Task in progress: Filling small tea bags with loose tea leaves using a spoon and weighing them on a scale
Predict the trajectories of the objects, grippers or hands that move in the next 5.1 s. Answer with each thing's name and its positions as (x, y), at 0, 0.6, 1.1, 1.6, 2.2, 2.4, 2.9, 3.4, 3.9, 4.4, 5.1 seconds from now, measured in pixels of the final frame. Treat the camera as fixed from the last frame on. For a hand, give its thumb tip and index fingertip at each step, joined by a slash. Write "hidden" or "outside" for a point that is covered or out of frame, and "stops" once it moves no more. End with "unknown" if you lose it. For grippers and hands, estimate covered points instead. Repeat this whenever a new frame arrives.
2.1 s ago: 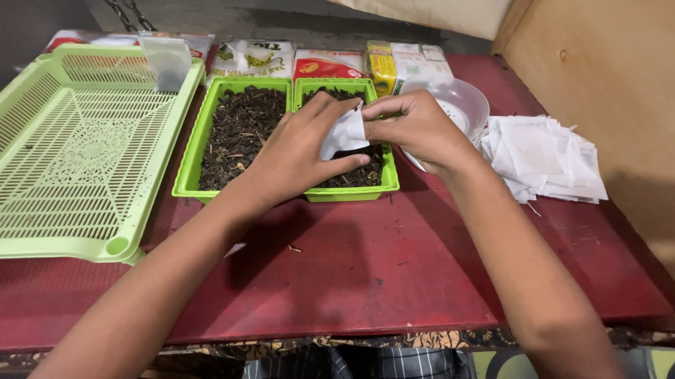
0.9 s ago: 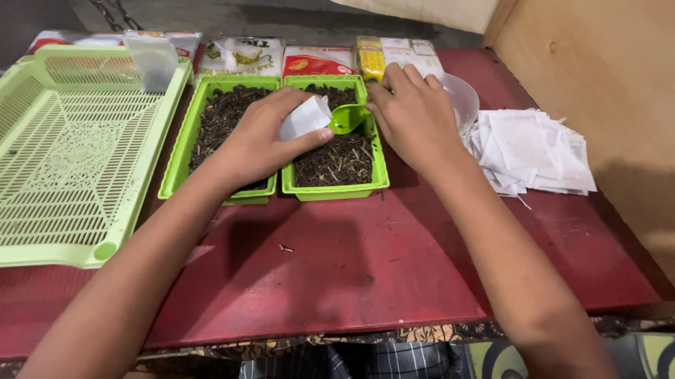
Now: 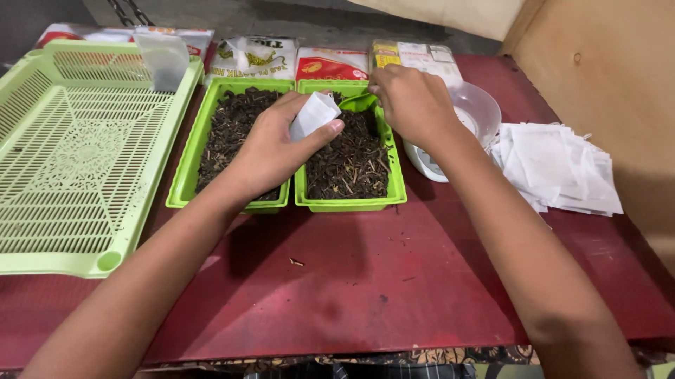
white drawstring tea bag: (314, 117) (316, 125) (316, 122) (314, 122) (311, 117) (310, 117) (311, 119) (315, 122) (318, 129) (319, 130) (320, 134)
green plastic measuring spoon: (367, 97) (373, 109) (378, 107) (378, 103) (376, 101) (376, 102) (377, 107) (383, 96) (377, 97) (376, 97) (372, 100)
left hand: (339, 125)/(335, 107) (341, 138)/(334, 94) (339, 133)/(334, 94) (337, 130)/(330, 94) (333, 124)/(330, 100) (333, 124)/(332, 103) (334, 125)/(334, 110) (337, 132)/(331, 99) (340, 139)/(331, 95) (341, 142)/(332, 95) (344, 146)/(335, 96)
right hand: (380, 88)/(378, 91) (376, 95)/(378, 99) (384, 93)/(384, 100) (395, 85)/(390, 92) (393, 83)/(384, 92) (395, 84)/(387, 91) (393, 89)/(383, 96) (401, 74)/(394, 85) (394, 75)/(386, 84) (393, 76)/(386, 83) (385, 78)/(382, 87)

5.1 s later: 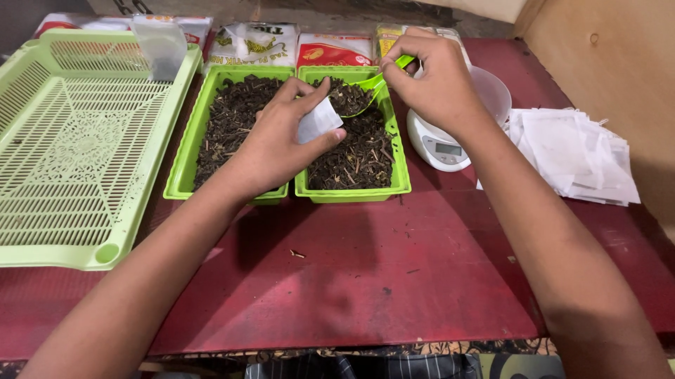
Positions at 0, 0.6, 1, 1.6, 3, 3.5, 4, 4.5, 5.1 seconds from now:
green plastic measuring spoon: (372, 84) (368, 80) (365, 80) (364, 76) (360, 77) (358, 78) (356, 79) (354, 83) (351, 82)
left hand: (342, 134)/(333, 81) (341, 135)/(326, 75) (340, 134)/(323, 69) (341, 130)/(322, 62) (340, 131)/(323, 64) (340, 132)/(324, 66) (341, 132)/(324, 65) (340, 133)/(325, 65) (338, 131)/(321, 61)
right hand: (385, 61)/(383, 71) (382, 57)/(381, 65) (378, 57)/(379, 65) (378, 52)/(380, 60) (369, 53)/(372, 61) (367, 55)/(369, 63) (365, 58)/(368, 65) (361, 61)/(367, 70) (355, 63)/(361, 69)

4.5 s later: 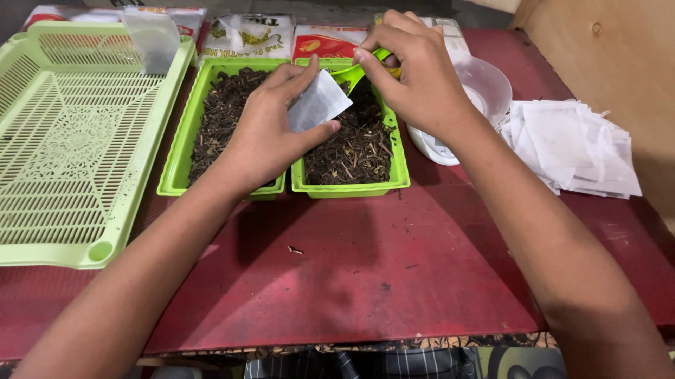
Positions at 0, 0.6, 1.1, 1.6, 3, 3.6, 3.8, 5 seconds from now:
white drawstring tea bag: (317, 103) (316, 102) (316, 101) (314, 99) (310, 96) (306, 94) (307, 96) (303, 91)
green plastic measuring spoon: (351, 75) (347, 73) (345, 71) (342, 71) (342, 55) (341, 51) (349, 50) (378, 82)
left hand: (337, 127)/(321, 57) (336, 125)/(317, 52) (335, 123)/(311, 46) (336, 123)/(310, 48) (291, 66)/(299, 62) (291, 65)/(287, 67) (288, 63)/(283, 65) (273, 65)/(271, 58)
right hand: (358, 52)/(364, 61) (352, 54)/(358, 60) (347, 52)/(354, 60) (341, 53)/(344, 56) (348, 43)/(347, 34) (352, 38)/(349, 31) (361, 30)/(360, 30) (363, 91)/(386, 58)

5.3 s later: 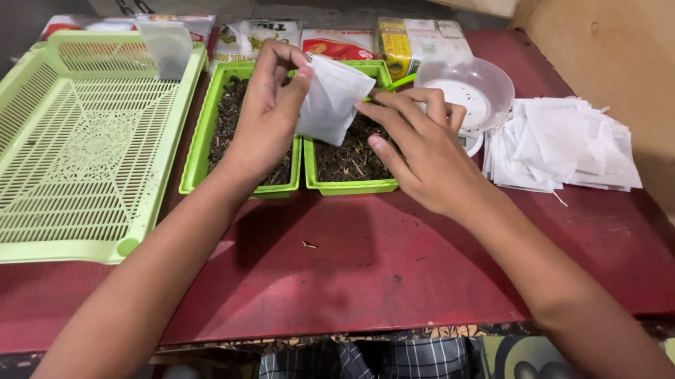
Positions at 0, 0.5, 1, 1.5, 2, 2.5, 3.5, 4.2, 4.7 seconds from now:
white drawstring tea bag: (332, 100) (334, 101) (349, 98) (351, 99) (351, 98) (355, 107) (365, 112) (375, 108) (373, 105)
left hand: (304, 75)/(304, 71) (311, 74)/(312, 72) (327, 99)/(324, 79) (328, 88)/(317, 84) (332, 104)/(327, 90) (349, 108)/(341, 105) (338, 95)/(333, 101) (354, 117)/(351, 84) (361, 127)/(364, 118)
right hand: (372, 141)/(358, 105) (369, 144)/(353, 112) (373, 141)/(366, 93) (381, 136)/(368, 111) (391, 127)/(374, 104) (390, 128)/(373, 111) (390, 119)/(395, 118) (388, 118)/(396, 123) (370, 139)/(375, 109)

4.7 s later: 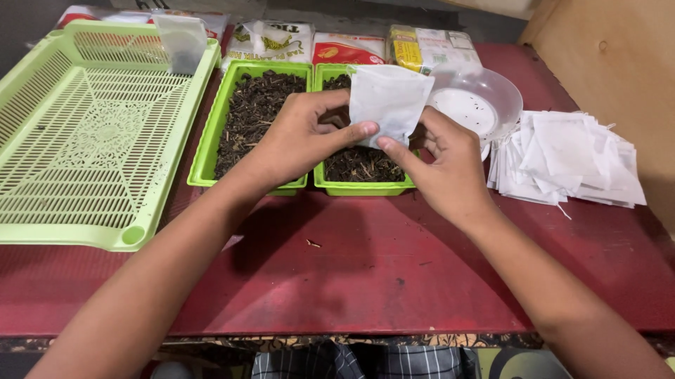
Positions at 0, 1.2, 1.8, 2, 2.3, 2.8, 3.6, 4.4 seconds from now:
white drawstring tea bag: (387, 106) (391, 96) (379, 94) (380, 98) (383, 101) (388, 105) stops
left hand: (374, 127)/(378, 119) (369, 144)/(372, 125) (369, 137)/(373, 103) (364, 134)/(368, 104) (372, 137)/(375, 98) (367, 137)/(372, 96) (376, 145)/(382, 106) (375, 138)/(383, 110)
right hand: (383, 140)/(388, 111) (388, 142)/(402, 120) (398, 134)/(403, 116) (404, 132)/(401, 115) (403, 124)/(401, 114) (393, 131)/(397, 120) (388, 137)/(392, 125) (387, 138)/(387, 107)

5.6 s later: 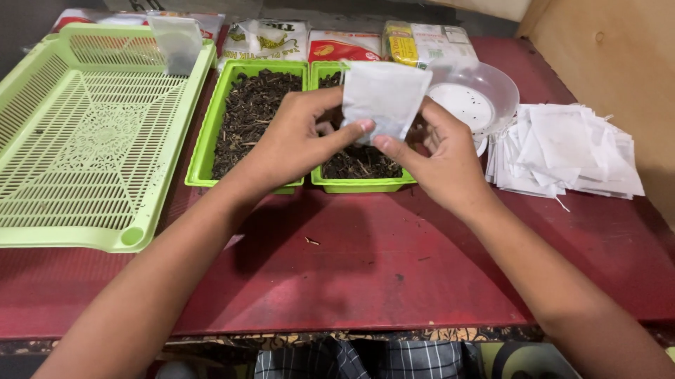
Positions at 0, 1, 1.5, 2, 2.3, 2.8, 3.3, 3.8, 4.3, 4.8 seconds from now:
white drawstring tea bag: (383, 102) (381, 102) (381, 109) (388, 98) (386, 87) (385, 92) (402, 73) (386, 95) (380, 93) (381, 115)
left hand: (361, 127)/(369, 104) (367, 123)/(372, 104) (364, 124)/(374, 103) (371, 137)/(378, 104) (369, 129)/(374, 90) (370, 133)/(376, 99) (367, 122)/(369, 121) (371, 137)/(373, 117) (368, 132)/(371, 100) (362, 131)/(369, 109)
right hand: (379, 135)/(380, 105) (378, 133)/(376, 109) (377, 130)/(380, 132) (385, 125)/(387, 118) (381, 133)/(382, 118) (381, 139)/(400, 143) (387, 127)/(393, 102) (380, 141)/(383, 106) (393, 128)/(389, 120) (388, 119)/(393, 131)

